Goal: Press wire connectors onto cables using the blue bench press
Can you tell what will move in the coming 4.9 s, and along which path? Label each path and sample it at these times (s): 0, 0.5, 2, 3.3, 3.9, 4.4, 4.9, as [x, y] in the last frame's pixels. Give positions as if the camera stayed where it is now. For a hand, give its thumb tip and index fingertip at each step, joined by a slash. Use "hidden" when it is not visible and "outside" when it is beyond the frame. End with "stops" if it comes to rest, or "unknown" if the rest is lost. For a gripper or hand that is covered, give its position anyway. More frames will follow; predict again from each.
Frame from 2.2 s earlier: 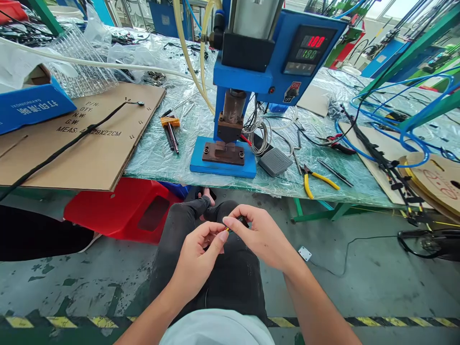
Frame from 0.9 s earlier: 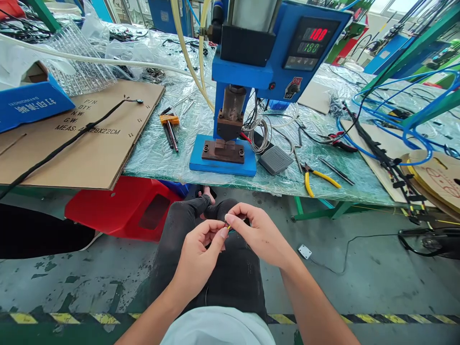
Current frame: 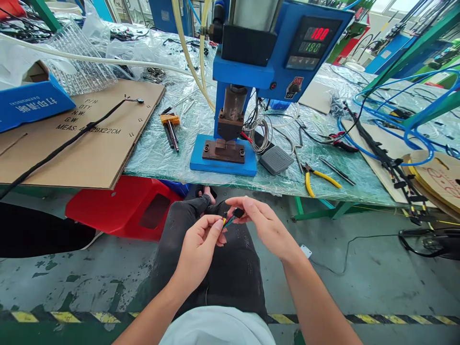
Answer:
black cable with colored wires and connector: [227, 221] [226, 220] [231, 224] [230, 211] [231, 160] [231, 152] [228, 149]
left hand: [223, 220]/[226, 224] [222, 217]/[224, 221] [231, 225]/[233, 222] [232, 204]/[232, 210] [235, 158]/[231, 168] [232, 147]/[227, 156] [233, 145]/[226, 153]
right hand: [243, 198]/[226, 204] [234, 209]/[227, 198] [232, 213]/[232, 219] [233, 203]/[230, 203] [231, 152]/[229, 159] [237, 151]/[227, 148] [237, 154]/[227, 143]

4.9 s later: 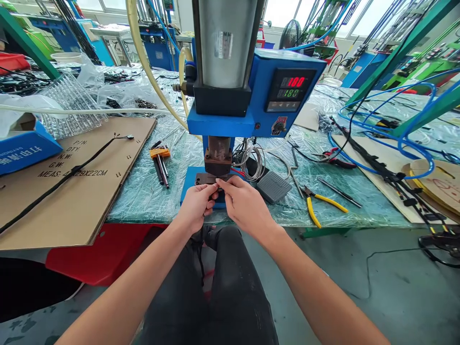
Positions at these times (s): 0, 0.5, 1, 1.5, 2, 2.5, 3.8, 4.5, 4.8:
right hand: [228, 192]/[216, 179] [225, 192]/[216, 180] [225, 192]/[216, 180] [225, 191]/[216, 181] [225, 190]/[218, 181] [225, 191]/[217, 182] [274, 185]/[273, 177] stops

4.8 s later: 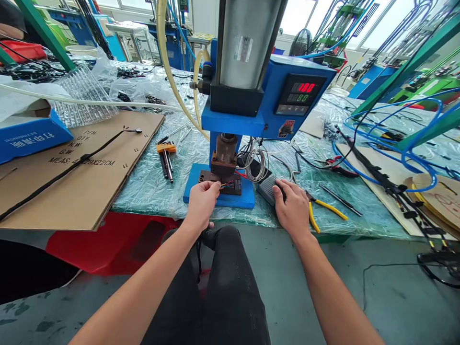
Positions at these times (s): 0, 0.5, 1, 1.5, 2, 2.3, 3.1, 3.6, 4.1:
black cable with colored wires and connector: [223, 186] [223, 186] [223, 186] [229, 214] [221, 259] [218, 260] [224, 260] [226, 256] [221, 218]
left hand: [221, 183]/[217, 191] [221, 182]/[216, 192] [222, 182]/[217, 191] [225, 210]/[219, 229] [215, 258]/[220, 262] [213, 259]/[215, 259] [224, 265]/[223, 262] [227, 261]/[228, 259] [224, 212]/[221, 218]
right hand: [276, 187]/[275, 179] [276, 187]/[275, 179] [277, 187]/[276, 178] [286, 190]/[283, 180] [239, 254]/[232, 247] [238, 255]/[231, 255] [232, 251]/[229, 260] [231, 245]/[232, 259] [231, 218]/[226, 217]

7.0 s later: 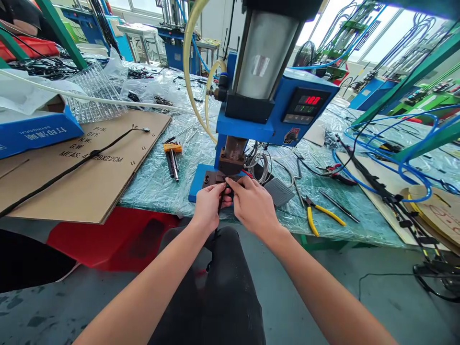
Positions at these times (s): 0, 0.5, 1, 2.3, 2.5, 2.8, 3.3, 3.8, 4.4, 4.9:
left hand: [227, 184]/[228, 186] [228, 184]/[229, 187] [231, 183]/[230, 187] [232, 197]/[229, 201] [232, 190]/[229, 194] [230, 184]/[228, 188] stops
right hand: [237, 193]/[227, 179] [237, 193]/[227, 179] [238, 193]/[229, 181] [229, 190]/[229, 197] [232, 188]/[230, 191] [237, 189]/[229, 186] [236, 191]/[225, 180] stops

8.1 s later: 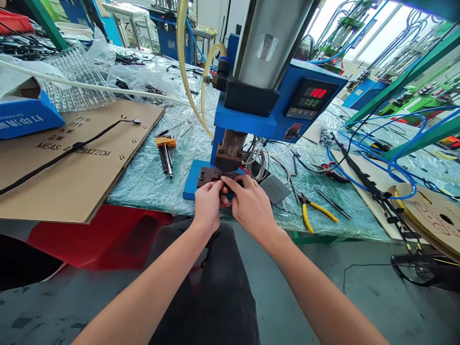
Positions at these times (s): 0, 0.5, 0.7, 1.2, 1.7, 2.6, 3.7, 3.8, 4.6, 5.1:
right hand: [237, 195]/[223, 177] [237, 194]/[224, 177] [239, 193]/[224, 176] [241, 192]/[233, 175] [233, 194]/[223, 176] [236, 194]/[223, 176] [236, 194]/[222, 176] [236, 195]/[222, 176] [268, 190]/[272, 180] [266, 190]/[272, 181]

